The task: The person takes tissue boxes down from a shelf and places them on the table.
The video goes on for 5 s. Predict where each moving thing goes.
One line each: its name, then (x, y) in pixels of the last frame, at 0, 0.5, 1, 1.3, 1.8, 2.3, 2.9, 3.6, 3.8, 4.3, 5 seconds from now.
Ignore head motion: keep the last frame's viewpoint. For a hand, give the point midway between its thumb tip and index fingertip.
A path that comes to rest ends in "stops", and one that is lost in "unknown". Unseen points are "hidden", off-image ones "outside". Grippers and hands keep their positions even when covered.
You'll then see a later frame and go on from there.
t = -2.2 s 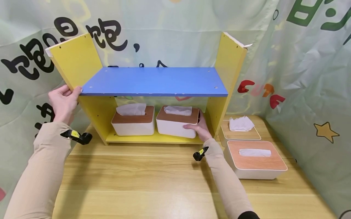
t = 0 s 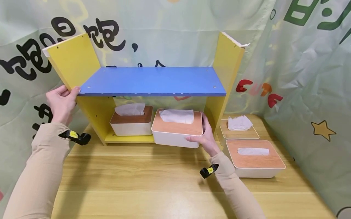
white tissue box with wooden lid: (177, 127) (179, 131) (182, 137) (184, 141) (188, 145) (188, 150) (188, 154) (188, 156) (188, 156) stops
right hand: (196, 124) (198, 129) (202, 135) (203, 138) (206, 143) (207, 147) (207, 151) (206, 153) (206, 153) (207, 154) (209, 154)

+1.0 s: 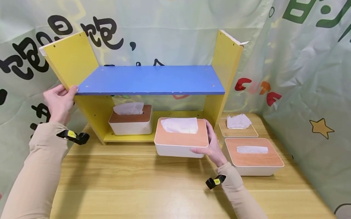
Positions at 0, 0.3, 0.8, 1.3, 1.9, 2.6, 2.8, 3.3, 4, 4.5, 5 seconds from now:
white tissue box with wooden lid: (181, 136) (183, 140) (187, 144) (187, 149) (187, 153) (187, 155) (187, 155) stops
right hand: (201, 134) (202, 137) (205, 142) (206, 146) (206, 149) (205, 152) stops

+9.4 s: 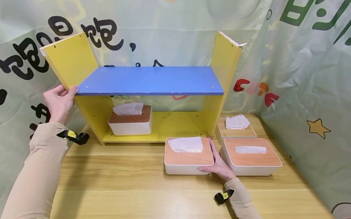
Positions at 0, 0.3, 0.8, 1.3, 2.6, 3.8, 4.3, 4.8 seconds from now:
right hand: (208, 153) (208, 153) (207, 153) (207, 153) (207, 153) (208, 150) (203, 147) (188, 134)

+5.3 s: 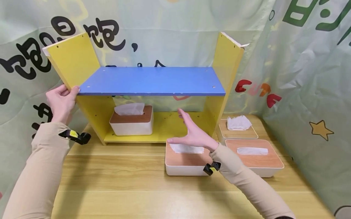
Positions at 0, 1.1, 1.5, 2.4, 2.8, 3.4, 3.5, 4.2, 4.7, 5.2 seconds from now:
right hand: (176, 123) (156, 109) (154, 113) (152, 117) (150, 116) (150, 117) (149, 117) (149, 117) (149, 117) (147, 115)

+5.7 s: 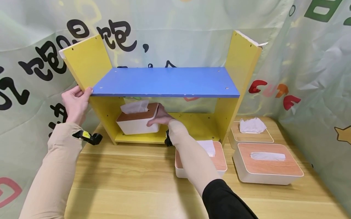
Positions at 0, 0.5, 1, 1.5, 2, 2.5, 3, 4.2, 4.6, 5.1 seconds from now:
white tissue box with wooden lid: (138, 119) (137, 117) (139, 117) (139, 116) (141, 116) (139, 118) (136, 123) (132, 145) (132, 150) (132, 154)
right hand: (155, 113) (151, 110) (153, 110) (155, 108) (156, 109) (155, 112) (158, 117) (153, 142) (153, 148) (153, 152)

